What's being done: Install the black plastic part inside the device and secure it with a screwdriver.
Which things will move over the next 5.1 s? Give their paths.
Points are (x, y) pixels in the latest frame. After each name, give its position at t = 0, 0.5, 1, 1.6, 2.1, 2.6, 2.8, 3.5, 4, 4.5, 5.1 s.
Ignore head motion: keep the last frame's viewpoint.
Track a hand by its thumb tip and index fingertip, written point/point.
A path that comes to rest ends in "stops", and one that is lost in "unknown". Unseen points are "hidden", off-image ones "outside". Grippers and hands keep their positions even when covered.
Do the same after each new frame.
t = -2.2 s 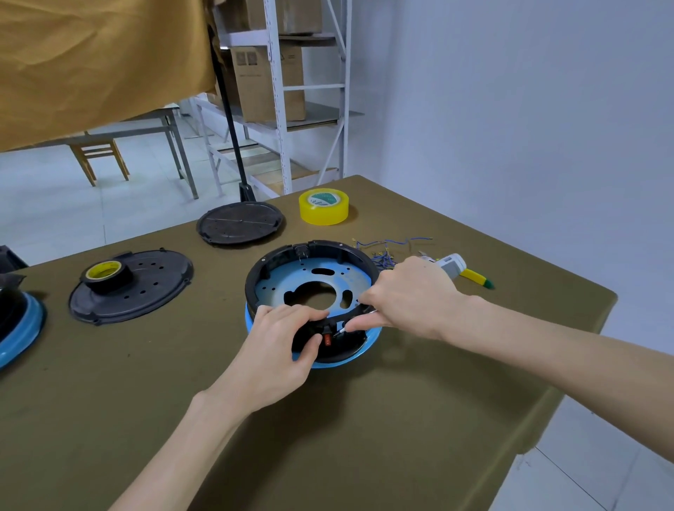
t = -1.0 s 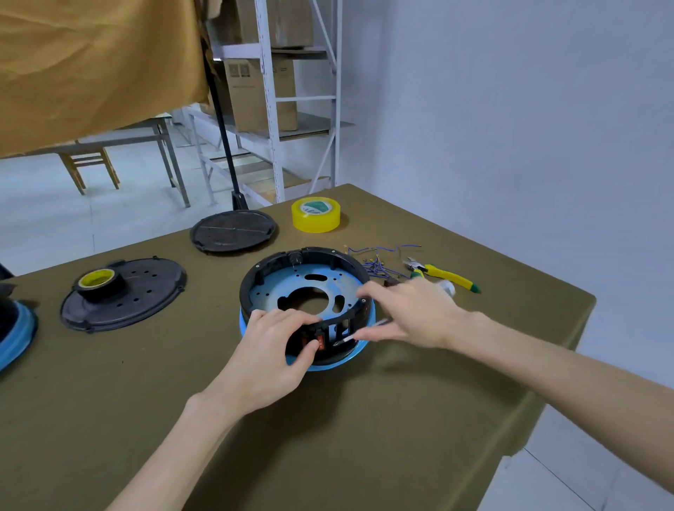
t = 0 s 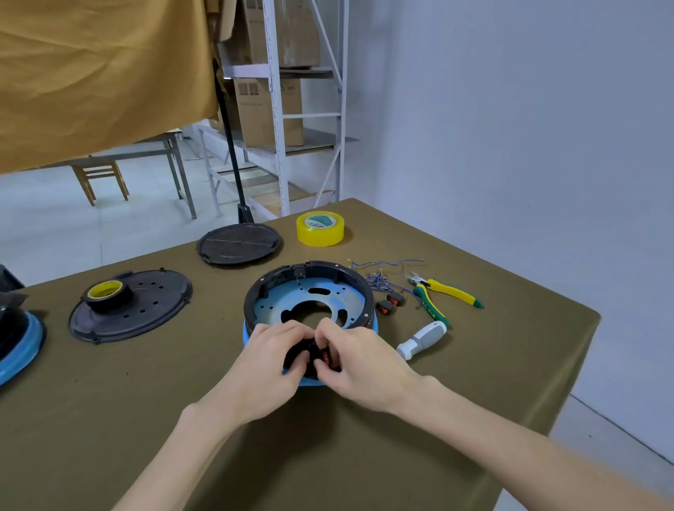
grey and white screwdriver: (406, 349) (406, 349) (406, 349) (420, 344) (385, 339) (385, 333) (384, 329) (377, 318) (356, 284) (349, 280) (367, 295)
small black and red switch: (326, 356) (406, 298) (401, 305) (396, 303) stops
left hand: (303, 350)/(322, 342) (305, 353)/(322, 326) (305, 354)/(322, 336) (294, 348)/(309, 332) (303, 357)/(310, 338) (301, 358)/(310, 339) (303, 359)/(311, 334) (314, 351)/(323, 333) (314, 350)/(321, 341) (314, 351)/(321, 341) (316, 350)/(326, 333)
right hand: (317, 358)/(326, 347) (400, 301)/(407, 289) (392, 310)/(391, 288) (408, 326)/(435, 348) (347, 347)/(399, 340) (347, 346)/(398, 331) (347, 346)/(395, 327) (335, 325)/(396, 307) (321, 327)/(362, 293) (320, 323)/(352, 286) (329, 330)/(368, 305)

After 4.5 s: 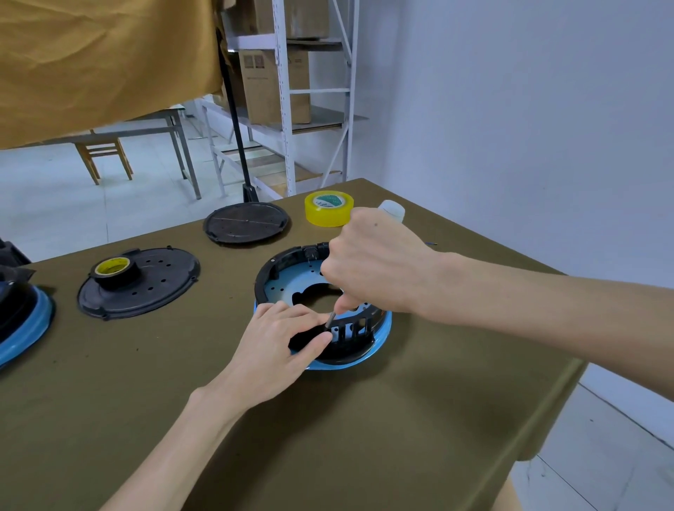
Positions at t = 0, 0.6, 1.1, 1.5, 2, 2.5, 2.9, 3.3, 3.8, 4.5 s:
grey and white screwdriver: (364, 259) (382, 275) (385, 291) (407, 305) (403, 325) (400, 330) (392, 309) (390, 313) (390, 298) (420, 349)
left hand: (326, 331)/(334, 321) (329, 330)/(338, 313) (323, 322)/(341, 311) (313, 323)/(328, 319) (304, 335)/(329, 308) (302, 335)/(329, 314) (316, 333)/(330, 309) (317, 334)/(331, 306) (321, 336)/(333, 309) (329, 334)/(333, 309)
right hand: (334, 302)/(369, 264) (342, 310)/(386, 285) (349, 327)/(392, 295) (370, 317)/(418, 307) (374, 322)/(407, 329) (374, 324)/(416, 337) (368, 317)/(408, 309) (367, 316)/(404, 309) (366, 312)/(402, 296) (400, 336)/(430, 348)

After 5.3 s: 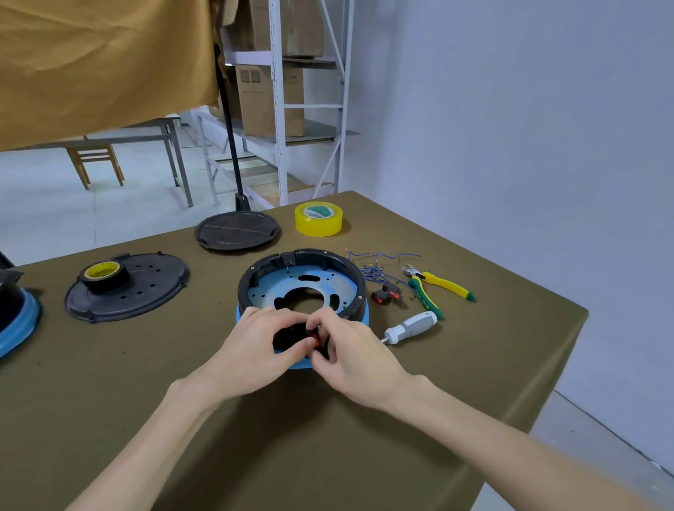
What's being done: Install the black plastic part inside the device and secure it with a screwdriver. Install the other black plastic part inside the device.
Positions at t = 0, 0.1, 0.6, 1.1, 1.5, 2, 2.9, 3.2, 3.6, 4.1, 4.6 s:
round blue and black device housing: (302, 307) (303, 306) (303, 305) (303, 304) (303, 303) (303, 303) (303, 305) (303, 304) (279, 310) (282, 314) (306, 348)
grey and white screwdriver: (393, 336) (393, 336) (393, 336) (393, 336) (393, 336) (393, 336) (393, 336) (399, 343) (408, 333) hidden hidden
small black and red switch: (315, 338) (322, 343) (396, 305) (393, 318) (393, 318) (395, 308) stops
left hand: (315, 334)/(322, 326) (312, 331)/(324, 327) (306, 336)/(310, 325) (307, 337)/(311, 325) (307, 337)/(311, 325) (307, 336)/(312, 324) (307, 337)/(311, 327) (306, 337)/(311, 326) (284, 342)/(288, 330) (254, 312)/(256, 293) (256, 326)/(264, 301)
right hand: (312, 348)/(312, 330) (316, 353)/(316, 336) (390, 308)/(393, 297) (392, 302)/(397, 298) (385, 295)/(400, 289) (394, 309)/(389, 298) (396, 308)/(391, 286) (405, 337)/(401, 336) (410, 340)/(416, 335) (334, 275)/(344, 262) (352, 315)/(345, 284)

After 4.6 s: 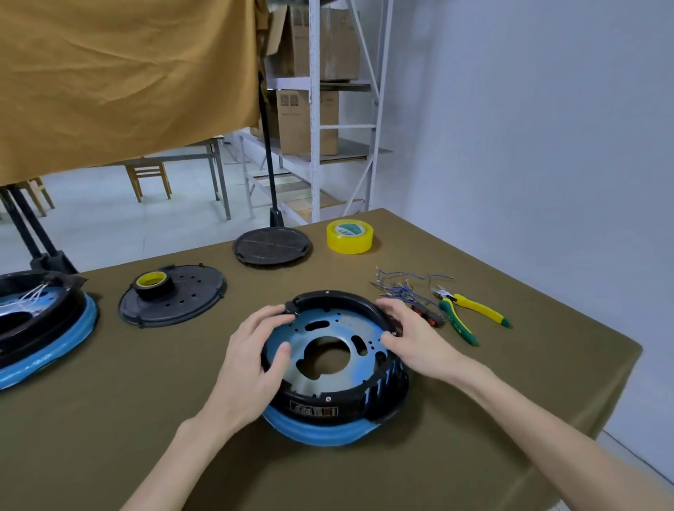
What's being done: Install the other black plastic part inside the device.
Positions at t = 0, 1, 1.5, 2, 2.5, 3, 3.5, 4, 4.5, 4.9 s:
round blue and black device housing: (333, 366) (331, 398) (320, 353) (320, 353) (321, 354) (319, 355) (320, 355) stops
small black plastic socket part: (331, 271) (331, 271) (331, 271) (307, 377) (311, 378) (307, 376) (311, 375) (317, 374) stops
left hand: (286, 340)/(295, 316) (267, 345)/(271, 385) (289, 370)/(298, 373) (302, 382)/(309, 371) (307, 390)/(307, 375) (307, 390)/(307, 379) (309, 390)/(307, 380) (308, 389)/(307, 381) (308, 388)/(308, 383) (309, 388)/(306, 387)
right hand: (380, 335)/(374, 303) (327, 317)/(318, 298) (347, 390)/(341, 378) (320, 381)/(306, 365) (320, 375)/(310, 363) stops

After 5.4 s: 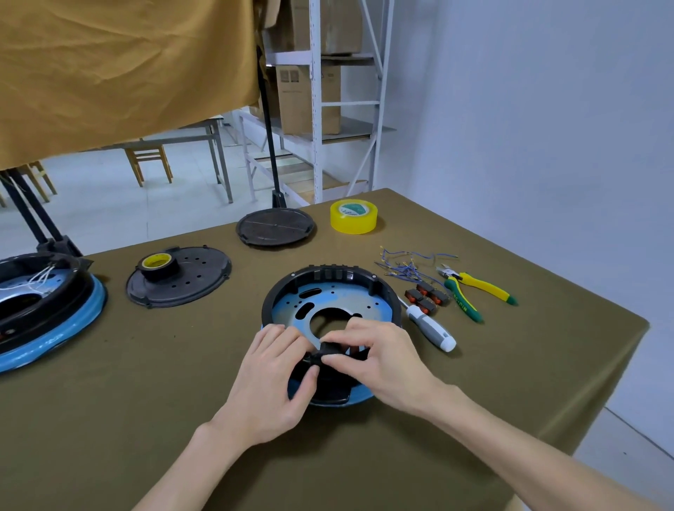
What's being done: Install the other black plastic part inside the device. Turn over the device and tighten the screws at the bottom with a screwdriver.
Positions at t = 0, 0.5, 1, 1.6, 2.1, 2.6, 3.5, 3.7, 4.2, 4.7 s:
round blue and black device housing: (331, 333) (332, 332) (320, 324) (320, 326) (344, 300) (340, 317) (351, 309) (357, 308) (362, 281) (359, 346)
grey and white screwdriver: (416, 314) (416, 314) (416, 314) (414, 316) (426, 299) (436, 322) (430, 304) (437, 309) (452, 280) (447, 305)
small black plastic socket part: (331, 349) (387, 294) (397, 276) stops
left hand: (316, 364)/(314, 363) (314, 362)/(314, 362) (302, 353)/(302, 353) (310, 353)/(301, 355) (312, 291)/(316, 310) (377, 364)/(349, 360) (319, 337)/(316, 297) (349, 376)/(341, 329) (361, 325)/(340, 280) (276, 290)/(313, 322)
right hand: (324, 353)/(318, 341) (385, 299)/(383, 290) (389, 273)/(394, 273) (402, 315)/(411, 308) (420, 275)/(409, 293) (402, 297)/(409, 322) (412, 296)/(410, 309) (416, 297)/(417, 311) (438, 246)/(414, 265) (425, 311)/(443, 322)

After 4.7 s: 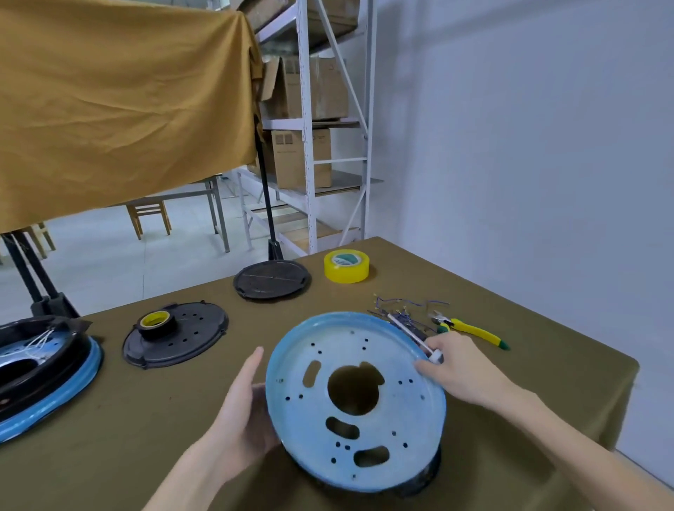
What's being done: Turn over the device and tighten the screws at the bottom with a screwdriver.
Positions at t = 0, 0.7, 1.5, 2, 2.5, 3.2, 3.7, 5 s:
round blue and black device housing: (355, 400) (363, 415) (362, 417) (363, 412) stops
grey and white screwdriver: (435, 356) (408, 315) (369, 255) (356, 295) (331, 301) (321, 296) (321, 306) (316, 306)
left hand: (271, 347)/(309, 378) (327, 338)/(339, 341) (308, 337)/(324, 334) (306, 338)/(325, 337) (307, 339)/(326, 336) (319, 335)/(329, 331) (321, 333)/(333, 328) (320, 331)/(323, 330)
right hand: (417, 361)/(436, 372) (403, 336)/(385, 311) (377, 260)/(383, 252) (341, 263)/(345, 267) (315, 264)/(321, 274) (301, 278)/(309, 287) (290, 257)/(313, 278) (309, 252)/(300, 267)

